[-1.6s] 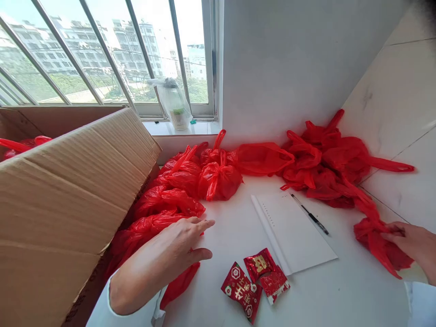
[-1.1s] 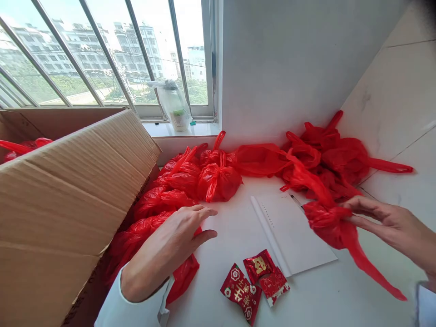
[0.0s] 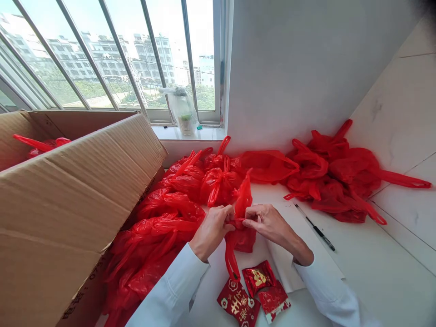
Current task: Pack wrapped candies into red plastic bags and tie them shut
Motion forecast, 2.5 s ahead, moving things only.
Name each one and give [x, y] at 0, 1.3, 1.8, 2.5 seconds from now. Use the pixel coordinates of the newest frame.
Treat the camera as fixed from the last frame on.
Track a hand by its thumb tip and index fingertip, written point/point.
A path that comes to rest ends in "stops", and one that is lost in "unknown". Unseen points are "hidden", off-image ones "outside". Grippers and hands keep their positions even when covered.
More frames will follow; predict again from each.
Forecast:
left hand: [230, 226]/[232, 225] [233, 219]/[238, 218] [226, 225]/[234, 215] [232, 220]/[232, 216]
right hand: [245, 222]/[249, 228] [250, 211]/[249, 217] [251, 216]/[257, 221] [257, 214]/[258, 218]

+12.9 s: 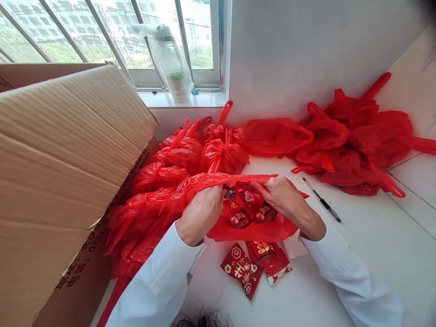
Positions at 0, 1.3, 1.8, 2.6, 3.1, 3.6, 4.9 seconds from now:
red plastic bag of candies: [245, 209] [245, 209] [240, 210] [252, 217] [252, 215] [254, 224] [247, 222]
small dark red candy: hidden hidden hidden [286, 182] [290, 183] [283, 175] [267, 179]
dark maroon candy sachet: [266, 213] [266, 213] [266, 213] [266, 213] [265, 220] [243, 211] [283, 192]
right hand: [253, 183]/[260, 195] [248, 214]/[246, 225] [241, 223]/[237, 230] [282, 184]/[282, 184] [287, 190]/[283, 190] [277, 176]/[275, 178] [288, 168]/[282, 171]

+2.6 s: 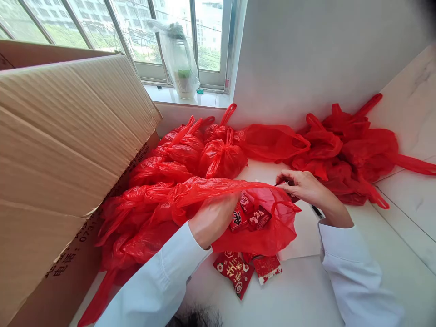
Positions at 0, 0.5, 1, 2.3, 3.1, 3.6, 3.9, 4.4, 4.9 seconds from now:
red plastic bag of candies: [248, 216] [247, 215] [252, 221] [244, 221] [232, 222] stops
small dark red candy: [282, 185] [286, 187] [280, 179] [264, 182] stops
dark maroon candy sachet: [259, 218] [260, 221] [241, 210] [280, 195] stops
left hand: [232, 204]/[243, 206] [255, 225]/[261, 212] [245, 213]/[241, 214] [204, 193]/[219, 194] [212, 184]/[220, 188] [211, 183]/[217, 190] stops
right hand: [278, 187]/[278, 188] [283, 193]/[279, 193] [275, 179]/[272, 181] [286, 171]/[281, 174] [240, 215]/[226, 207] [226, 237]/[217, 237] [227, 234]/[213, 243] [237, 242]/[233, 251] [229, 243]/[225, 255]

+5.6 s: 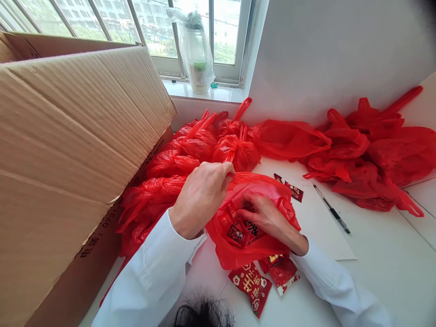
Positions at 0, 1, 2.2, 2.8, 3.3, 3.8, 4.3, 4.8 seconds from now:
red plastic bag of candies: [249, 220] [254, 212] [255, 215] [256, 216] [251, 220] [251, 220] [251, 220] [253, 211]
large red packet with flower pattern: [250, 286] [250, 286] [250, 286] [245, 284] [276, 226] [254, 202] [257, 202] [265, 196]
left hand: [226, 178]/[232, 185] [226, 162]/[227, 172] [235, 165]/[224, 183] [235, 167]/[226, 185] [235, 169]/[223, 187] [235, 171]/[222, 185] [234, 170]/[224, 185] [230, 157]/[229, 174]

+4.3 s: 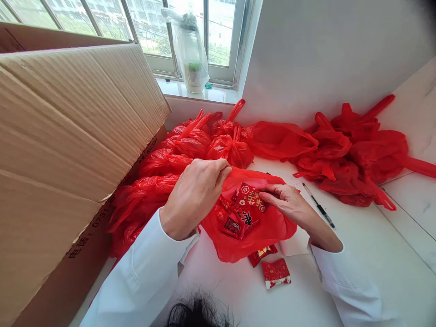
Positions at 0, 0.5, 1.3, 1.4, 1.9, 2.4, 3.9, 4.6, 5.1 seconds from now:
red plastic bag of candies: [244, 215] [246, 207] [247, 201] [245, 203] [247, 197] [239, 212] [250, 208] [247, 214] [246, 217]
large red packet with flower pattern: [250, 200] [257, 194] [231, 283] stops
red packet with gold character: [262, 253] [262, 253] [257, 251] [256, 250] [266, 252] [264, 207] [261, 201] stops
left hand: [227, 169]/[218, 182] [224, 156]/[223, 172] [218, 155]/[212, 173] [217, 155]/[211, 173] [220, 158]/[214, 173] [227, 171]/[213, 187] [230, 174]/[219, 190] [228, 176]/[232, 177] [230, 182]/[233, 170]
right hand: [259, 193]/[252, 194] [264, 187]/[258, 186] [261, 268]/[247, 273] [272, 255]/[258, 258] [268, 257]/[270, 256] [264, 210]/[267, 205] [270, 221]/[259, 193] [283, 210]/[267, 220] [267, 213]/[246, 209]

